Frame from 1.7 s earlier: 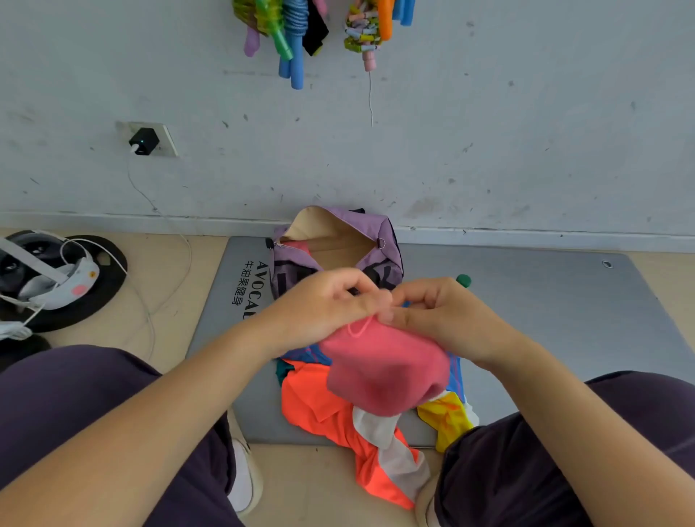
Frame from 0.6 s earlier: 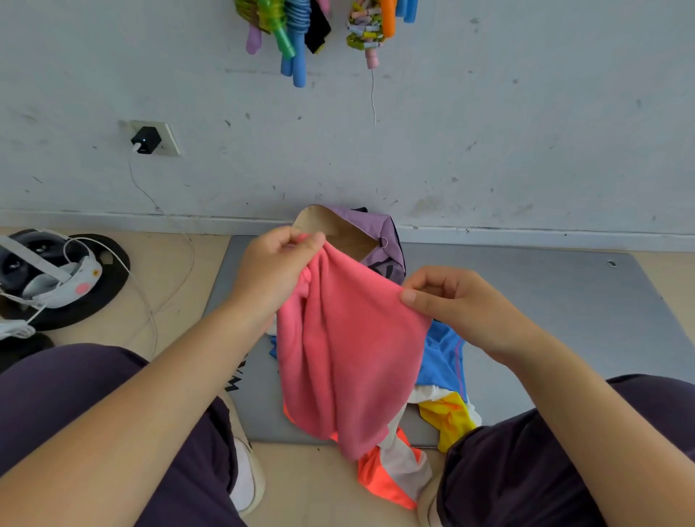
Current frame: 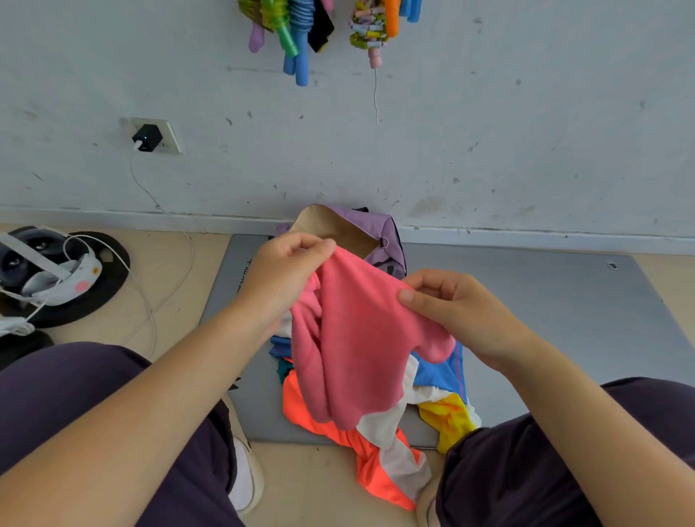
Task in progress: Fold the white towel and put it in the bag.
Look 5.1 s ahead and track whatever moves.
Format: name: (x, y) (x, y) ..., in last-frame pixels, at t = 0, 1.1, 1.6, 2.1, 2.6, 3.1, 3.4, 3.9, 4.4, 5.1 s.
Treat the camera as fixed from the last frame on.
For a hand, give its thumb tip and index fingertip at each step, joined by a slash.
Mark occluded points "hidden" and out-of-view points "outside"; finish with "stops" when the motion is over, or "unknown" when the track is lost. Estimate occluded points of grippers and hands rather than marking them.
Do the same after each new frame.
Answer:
pink towel: (356, 331) (375, 331) (359, 356) (388, 352) (372, 348) (370, 359) (380, 355) (352, 302) (382, 302) (359, 317)
left hand: (334, 238)/(335, 248) (358, 276)/(357, 273) (375, 285)/(374, 287) (382, 285)/(395, 288) (390, 299)/(394, 287) (367, 292)/(368, 286) (370, 312)/(367, 309) (304, 231)/(309, 233) (314, 253)/(316, 254) (325, 251)/(321, 254)
right hand: (399, 297)/(393, 302) (397, 314)/(387, 292) (379, 332)/(380, 332) (391, 293)/(392, 292) (392, 287)/(396, 276) (383, 326)/(382, 321) (386, 320)/(386, 329) (433, 296)/(434, 287) (468, 267)/(461, 265) (430, 287)/(425, 285)

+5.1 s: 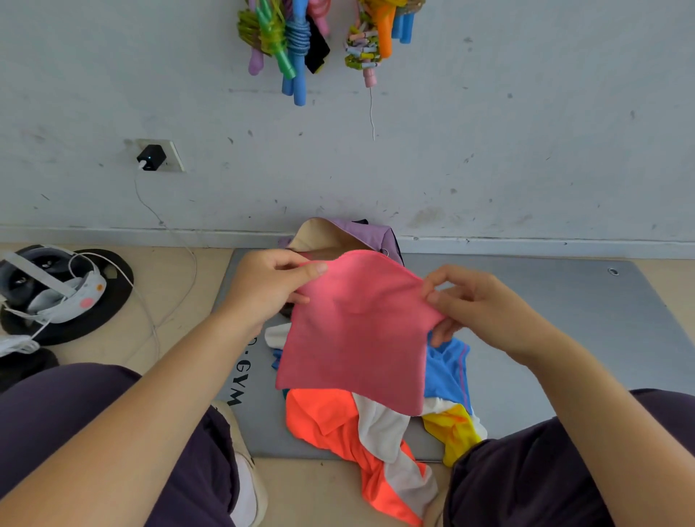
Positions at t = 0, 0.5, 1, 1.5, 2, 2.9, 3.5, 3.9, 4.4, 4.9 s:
pink towel: (358, 329) (376, 379) (380, 344) (394, 337) (388, 334) (382, 324) (394, 309) (393, 298) (382, 299) (393, 321)
left hand: (325, 265)/(320, 268) (378, 299)/(384, 302) (392, 317)/(391, 308) (344, 297)/(346, 296) (345, 284)/(350, 281) (356, 281)/(367, 279) (344, 251)/(363, 283) (349, 275)/(349, 248) (346, 286)/(351, 252) (352, 273)/(349, 272)
right hand: (427, 298)/(422, 297) (385, 323)/(390, 322) (391, 316)/(403, 307) (441, 303)/(443, 305) (449, 299)/(441, 284) (427, 282)/(405, 271) (451, 252)/(437, 259) (441, 265)/(450, 229) (426, 296)/(424, 267) (440, 277)/(449, 282)

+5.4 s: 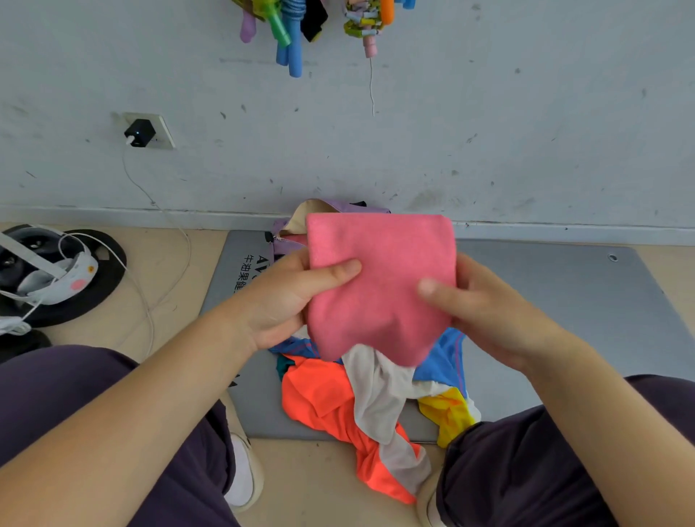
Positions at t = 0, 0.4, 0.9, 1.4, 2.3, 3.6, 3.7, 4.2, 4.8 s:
pink towel: (381, 285) (387, 283) (389, 294) (378, 252) (366, 206) (325, 241) stops
white towel: (377, 384) (377, 384) (377, 384) (377, 384) (377, 384) (377, 384) (377, 384) (353, 259) (392, 350)
left hand: (356, 267)/(369, 254) (345, 243)/(346, 217) (359, 266)/(352, 264) (380, 234)/(395, 261) (325, 255)/(316, 246) (344, 284)/(342, 289) (349, 313)/(350, 302) (365, 256)/(371, 266) (414, 229)/(391, 246)
right hand: (411, 287)/(401, 257) (426, 255)/(426, 225) (428, 271)/(424, 281) (391, 283)/(405, 275) (367, 204)/(370, 209) (364, 280)/(363, 284) (369, 307)/(375, 307) (362, 268)/(360, 267) (401, 255)/(427, 251)

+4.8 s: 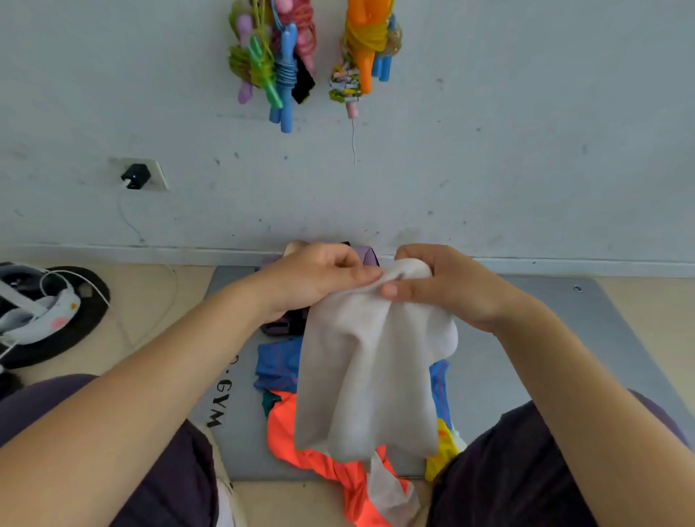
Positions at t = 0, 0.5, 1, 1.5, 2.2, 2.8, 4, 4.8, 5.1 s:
white towel: (371, 364) (361, 362) (390, 378) (331, 349) (357, 366) (361, 360) (381, 347) (350, 347) (303, 340)
left hand: (391, 271)/(373, 285) (372, 329)/(363, 319) (374, 327)/(373, 329) (336, 282)/(330, 295) (339, 287)/(324, 305) (342, 293)/(325, 308) (334, 287)/(320, 296) (325, 289)/(326, 299) (332, 298)/(333, 306)
right hand: (382, 293)/(404, 289) (378, 315)/(376, 339) (377, 318)/(373, 323) (418, 277)/(417, 286) (428, 269)/(423, 268) (409, 284)/(407, 289) (398, 303)/(395, 302) (396, 321)/(393, 328) (395, 320)/(395, 320)

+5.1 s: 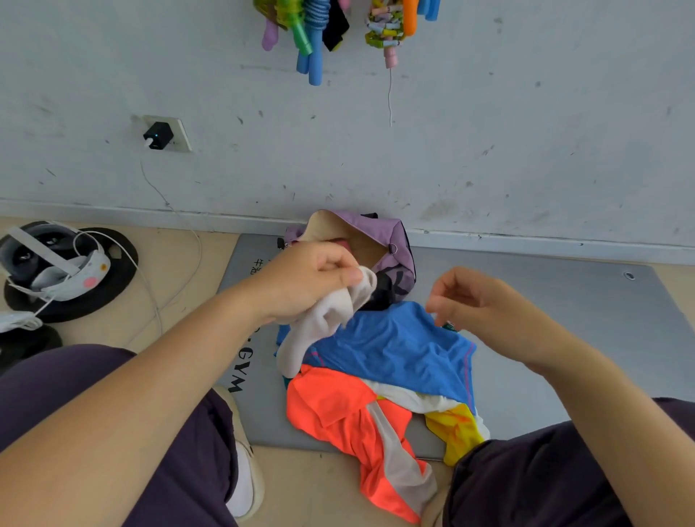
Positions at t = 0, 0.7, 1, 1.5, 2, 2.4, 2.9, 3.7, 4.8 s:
white towel: (326, 315) (395, 345) (387, 329) (377, 348) (382, 360) (384, 365) (390, 346) (396, 354) (360, 318)
left hand: (360, 273)/(361, 282) (368, 273)/(385, 260) (383, 280)/(382, 290) (368, 273)/(367, 259) (387, 303)/(389, 297) (391, 281)/(391, 281) (393, 282)/(395, 281) (414, 311)/(417, 295) (340, 226)/(350, 227)
right hand: (431, 301)/(430, 302) (422, 291)/(419, 305) (428, 296)/(412, 300) (421, 314)/(401, 293) (409, 310)/(407, 312) (397, 316)/(391, 316) (404, 302)/(404, 295) (418, 299)/(427, 290) (427, 299)/(430, 297)

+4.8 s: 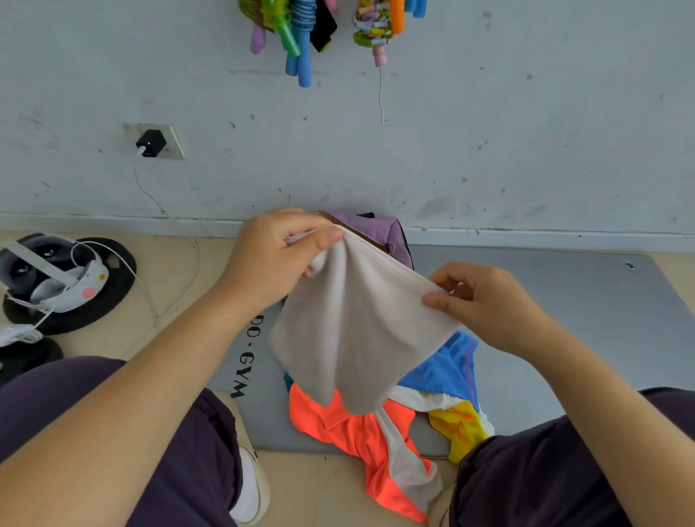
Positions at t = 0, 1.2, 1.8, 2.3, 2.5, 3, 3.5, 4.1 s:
white towel: (356, 321) (405, 306) (384, 341) (371, 315) (376, 366) (393, 326) (383, 332) (400, 310)
left hand: (333, 228)/(342, 229) (316, 256)/(305, 270) (294, 224)/(276, 247) (369, 281)/(363, 279) (384, 285)/(390, 286) (394, 279)/(410, 280) (375, 273)/(379, 264) (351, 257)/(357, 254)
right hand: (424, 298)/(426, 296) (481, 245)/(493, 258) (486, 241)/(496, 251) (405, 320)/(388, 302) (401, 303)/(397, 301) (401, 295)/(410, 290) (454, 292)/(452, 280) (453, 284)/(459, 271)

